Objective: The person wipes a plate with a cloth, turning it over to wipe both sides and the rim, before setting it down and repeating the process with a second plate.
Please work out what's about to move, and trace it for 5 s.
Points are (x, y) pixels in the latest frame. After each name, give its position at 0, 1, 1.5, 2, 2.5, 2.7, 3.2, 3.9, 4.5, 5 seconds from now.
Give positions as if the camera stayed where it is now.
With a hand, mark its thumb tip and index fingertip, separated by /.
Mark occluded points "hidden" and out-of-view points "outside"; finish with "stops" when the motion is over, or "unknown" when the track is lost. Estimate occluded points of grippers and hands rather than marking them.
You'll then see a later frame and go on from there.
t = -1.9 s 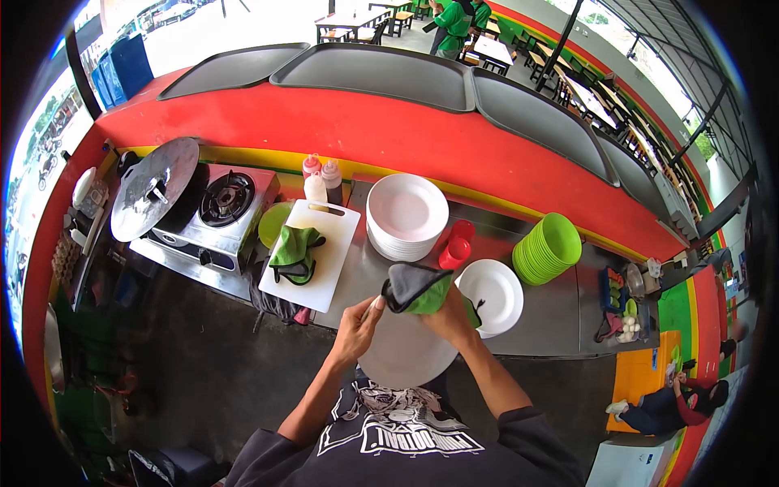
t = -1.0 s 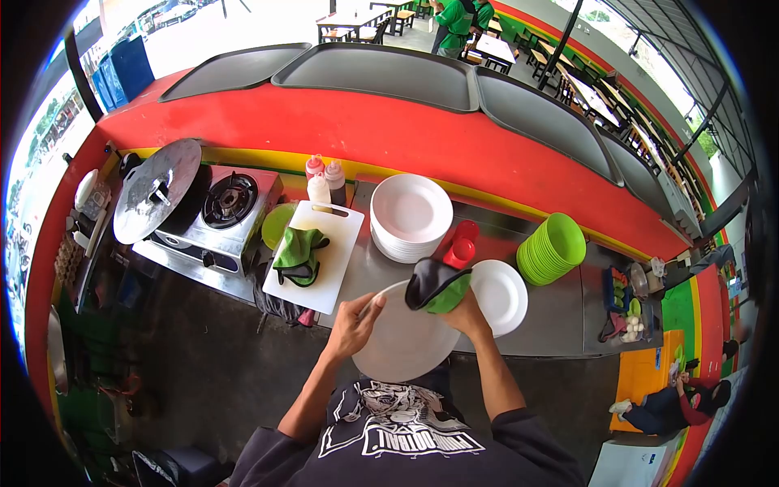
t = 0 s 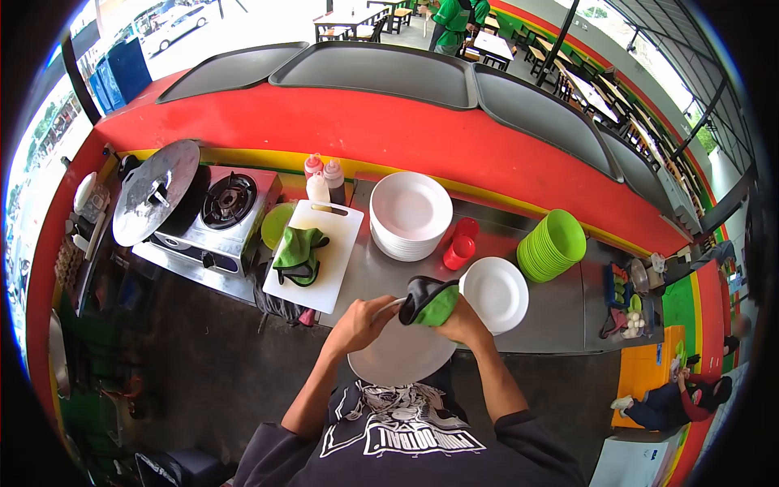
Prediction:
white plate: (400, 342) (401, 320) (399, 318) (403, 299) (405, 353) (403, 333) (410, 294) (408, 347) (416, 325) (423, 302)
green and grey cloth: (430, 302) (460, 300) (459, 284) (459, 306) (429, 308) (453, 290) (461, 312) (433, 300) (493, 307) (481, 317)
left hand: (395, 308)/(394, 303) (376, 297)/(375, 292) (372, 296)/(372, 294) (362, 290)/(366, 287) (395, 321)/(396, 309) (381, 306)/(381, 301) (369, 295)/(373, 288) (400, 313)/(401, 303) (370, 295)/(375, 285) (377, 303)/(385, 304)
right hand: (430, 320)/(427, 300) (432, 313)/(441, 294) (432, 298)/(438, 287) (431, 307)/(447, 290) (429, 327)/(430, 310) (432, 308)/(437, 292) (441, 306)/(452, 295) (429, 313)/(431, 298) (495, 318)/(476, 290) (489, 300)/(476, 286)

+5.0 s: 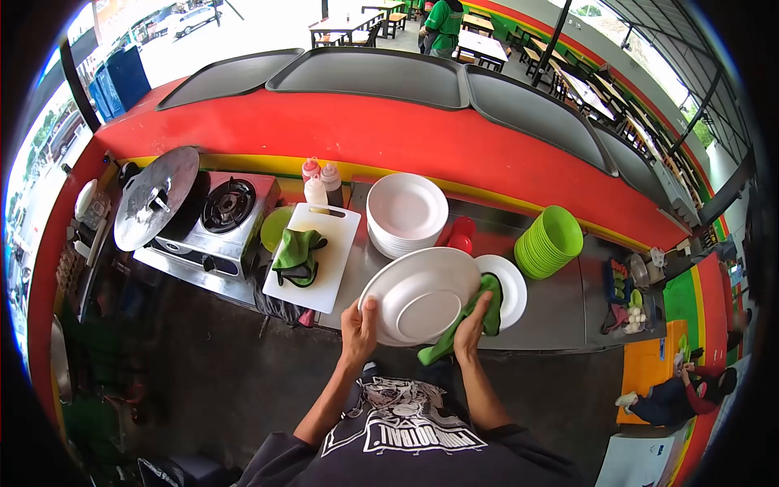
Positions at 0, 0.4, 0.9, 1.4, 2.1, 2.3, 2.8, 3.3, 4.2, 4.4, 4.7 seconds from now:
white plate: (419, 297) (397, 348) (395, 302) (389, 349) (396, 313) (398, 328) (393, 340) (386, 303) (392, 319) (383, 309) (386, 306)
green and grey cloth: (477, 312) (433, 316) (453, 322) (414, 315) (454, 320) (459, 302) (411, 306) (443, 315) (426, 286) (418, 310) (395, 310)
left hand: (373, 298)/(381, 301) (401, 315)/(393, 322) (338, 294)/(357, 296) (372, 302)/(375, 326) (339, 294)/(360, 306) (355, 287)/(368, 303) (365, 294)/(380, 306) (330, 295)/(349, 298) (346, 290)/(364, 303) (332, 290)/(353, 300) (335, 290)/(356, 300)
right hand: (484, 294)/(472, 281) (395, 328)/(407, 290) (452, 305)/(450, 293) (381, 328)/(382, 298) (449, 297)/(447, 293) (441, 293)/(441, 288) (378, 317)/(379, 292) (443, 293)/(440, 287) (401, 294)/(405, 278) (389, 328)/(400, 300) (362, 334)/(362, 304)

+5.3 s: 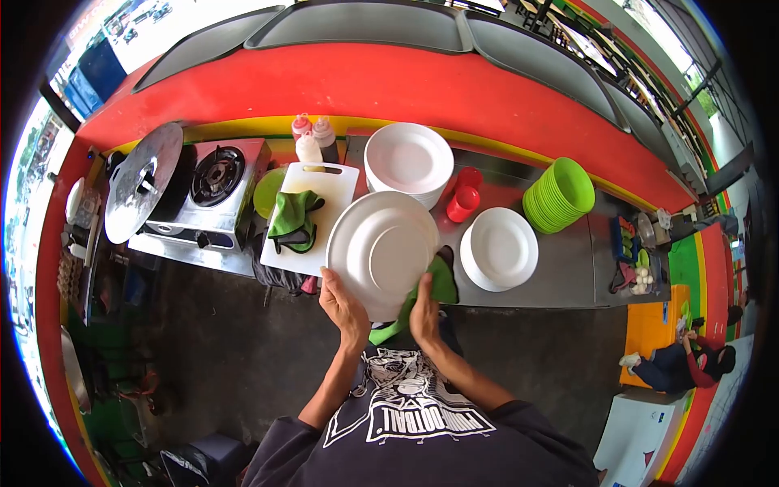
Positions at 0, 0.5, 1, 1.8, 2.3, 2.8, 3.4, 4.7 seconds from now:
white plate: (382, 256) (413, 260) (444, 255) (416, 186) (408, 166) (409, 159) stops
green and grey cloth: (438, 282) (478, 243) (489, 223) (476, 196) (456, 185) (451, 211) (574, 267) (544, 246)
left hand: (324, 274)/(349, 270) (348, 255)/(371, 273) (405, 232)/(404, 203) (392, 188)/(382, 182) (385, 170)/(367, 162) (389, 189)/(374, 184) (478, 226)/(469, 216) (488, 246)/(479, 240)
right hand: (425, 276)/(414, 274) (491, 229)/(465, 227) (496, 226)/(481, 222) (468, 196)/(462, 202) (445, 187)/(441, 190) (471, 206)/(462, 203) (600, 273)/(593, 260) (533, 248)/(521, 252)

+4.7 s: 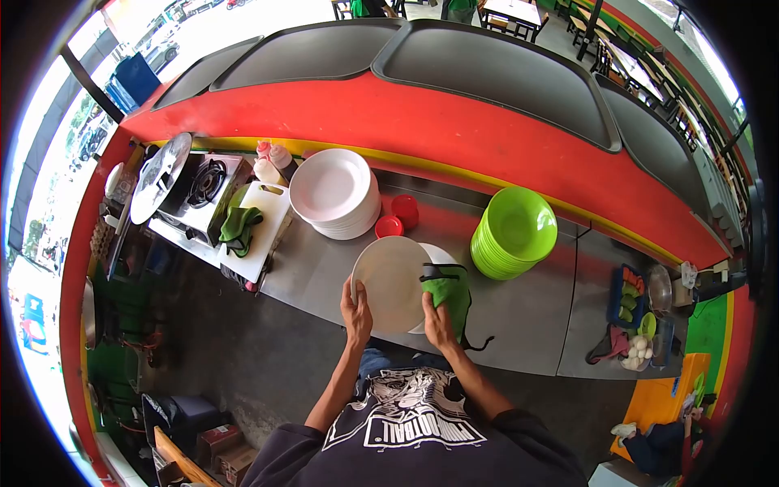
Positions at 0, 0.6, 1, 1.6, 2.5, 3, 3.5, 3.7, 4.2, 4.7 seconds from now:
white plate: (392, 284) (352, 293) (310, 256) (295, 252) (278, 275) (266, 277) (271, 263) (260, 283) (267, 253) (261, 287)
green and grey cloth: (448, 296) (373, 269) (306, 276) (298, 259) (311, 252) (291, 242) (305, 253) (282, 244) (297, 267) (295, 267)
left hand: (360, 283)/(361, 275) (303, 275)/(322, 273) (261, 244)/(278, 244) (255, 229)/(273, 234) (242, 239)/(262, 249) (235, 237)/(248, 252) (234, 234)/(248, 246) (235, 243)/(246, 254) (219, 237)/(236, 241) (230, 245)/(244, 249)
right hand: (423, 296)/(418, 297) (330, 294)/(334, 265) (277, 307)/(279, 284) (266, 280)/(276, 259) (288, 257)/(309, 248) (273, 256)/(290, 248) (285, 257)/(299, 257) (266, 264)/(283, 253) (280, 263)/(295, 264) (278, 277)/(295, 275)

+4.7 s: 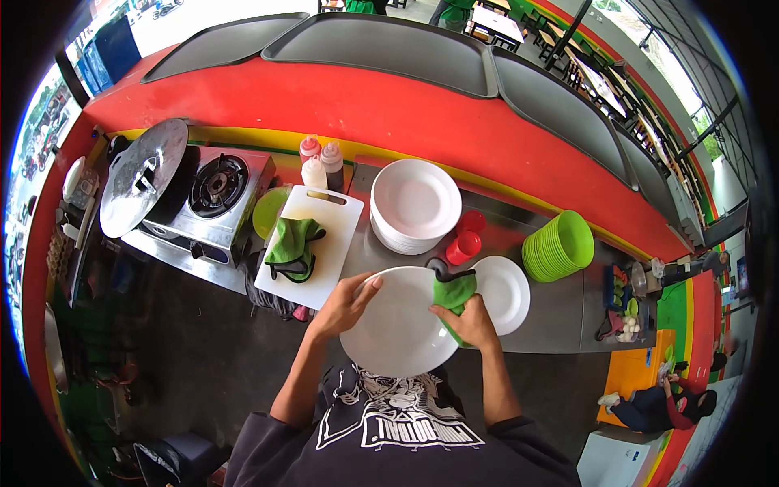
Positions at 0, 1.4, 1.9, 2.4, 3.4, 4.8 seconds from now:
white plate: (400, 321) (404, 331) (407, 283) (418, 325) (404, 302) (435, 301)
green and grey cloth: (453, 293) (431, 280) (466, 290) (461, 282) (464, 288) (469, 326)
left hand: (378, 278)/(380, 280) (393, 292)/(395, 290) (349, 268)/(364, 264) (403, 294)/(403, 290) (367, 271)/(373, 265) (364, 298)/(384, 289)
right hand: (435, 308)/(446, 302) (421, 306)/(432, 291) (443, 289)/(453, 280) (443, 306)/(452, 297) (444, 298)/(451, 290) (510, 291)/(494, 279)

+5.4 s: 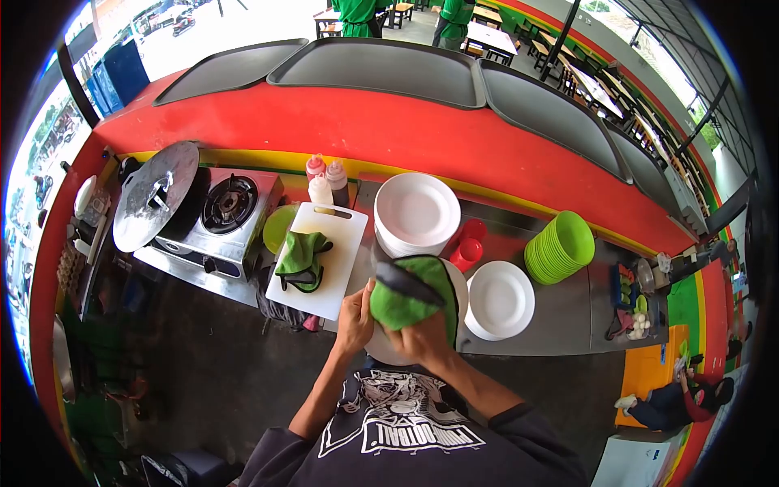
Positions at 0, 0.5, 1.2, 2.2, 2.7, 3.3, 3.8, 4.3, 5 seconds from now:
white plate: (414, 312) (419, 303) (391, 266) (396, 278) (418, 283) (421, 237) (420, 218) (423, 203) (430, 197)
green and grey cloth: (413, 296) (404, 295) (395, 314) (432, 307) (474, 255) (476, 245) (465, 238) (462, 230) (491, 273)
left hand: (372, 282)/(383, 297) (365, 275)/(382, 296) (327, 267)/(358, 277) (338, 269)/(351, 298) (369, 275)/(374, 244) (379, 233)/(373, 219) (389, 223)/(374, 210) (400, 215)/(377, 208) (378, 225)/(372, 213)
right hand: (386, 315)/(390, 287) (378, 313)/(382, 290) (378, 342)/(374, 320) (456, 264)/(440, 260) (484, 270)/(467, 259) (475, 250)/(473, 239) (462, 238)/(459, 235) (467, 228)/(462, 227) (516, 256)/(510, 235)

